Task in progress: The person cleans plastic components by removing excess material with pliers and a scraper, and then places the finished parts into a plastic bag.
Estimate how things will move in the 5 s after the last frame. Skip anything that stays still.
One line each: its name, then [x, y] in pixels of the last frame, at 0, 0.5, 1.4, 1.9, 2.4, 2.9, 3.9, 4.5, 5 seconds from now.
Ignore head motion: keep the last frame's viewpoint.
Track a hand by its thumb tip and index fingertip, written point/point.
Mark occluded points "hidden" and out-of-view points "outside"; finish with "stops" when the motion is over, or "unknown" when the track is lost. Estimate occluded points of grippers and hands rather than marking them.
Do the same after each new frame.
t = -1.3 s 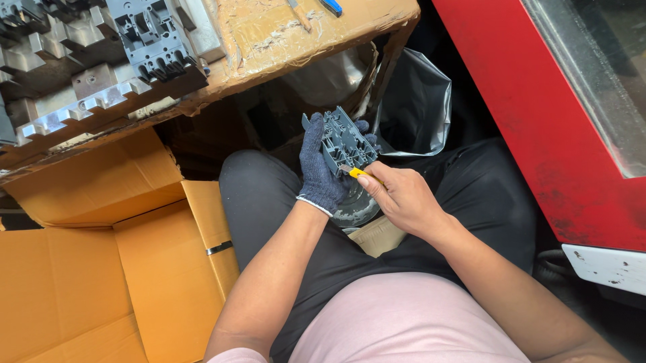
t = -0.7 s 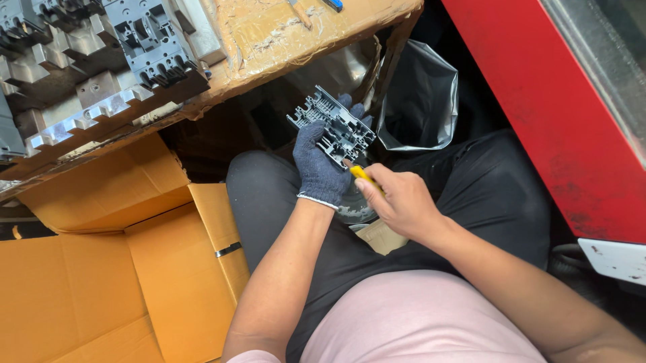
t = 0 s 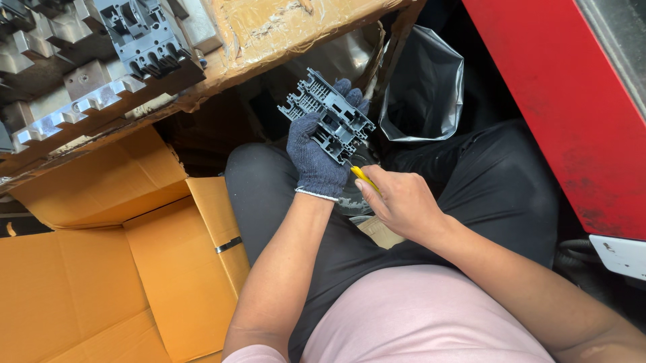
gray plastic breaker housing: [328, 116] [321, 114] [321, 125] [327, 118] [339, 118] [334, 125] [341, 122] [349, 127] [348, 133]
yellow-handled scraper knife: [362, 176] [366, 159] [367, 156] [389, 149] [361, 144] [359, 157] [405, 118] [369, 144] [365, 158]
left hand: [315, 115]/[322, 77] [299, 110]/[318, 82] [286, 112]/[312, 93] [299, 115]/[327, 81] [328, 125]/[331, 80] [311, 121]/[330, 82] [304, 107]/[352, 93] [326, 124]/[353, 100] [317, 124]/[347, 90]
right hand: [358, 185]/[363, 178] [371, 168]/[373, 153] [371, 163]/[371, 150] [394, 159]/[378, 145] [363, 157]/[383, 163] [366, 168]/[380, 168] [412, 130]/[397, 131] [370, 157]/[389, 164] [372, 175]/[386, 171]

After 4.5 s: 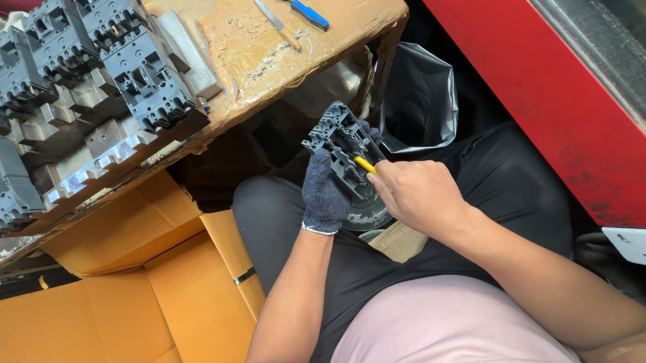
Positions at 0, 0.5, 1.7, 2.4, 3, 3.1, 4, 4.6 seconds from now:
gray plastic breaker housing: [345, 151] [344, 158] [334, 154] [329, 156] [331, 156] [332, 155] [366, 148] outside
yellow-handled scraper knife: [366, 165] [364, 180] [360, 222] [382, 180] [403, 168] [402, 164] [431, 142] [379, 174]
left hand: [322, 153]/[345, 125] [313, 155]/[338, 118] [295, 136]/[321, 108] [292, 143]/[316, 114] [298, 149]/[306, 110] [301, 152]/[307, 108] [344, 157]/[309, 124] outside
right hand: [369, 179]/[388, 183] [373, 195]/[387, 190] [371, 228]/[362, 218] [387, 188]/[370, 169] [387, 174]/[379, 165] [385, 175]/[376, 163] [383, 160]/[387, 148] [379, 186]/[368, 168]

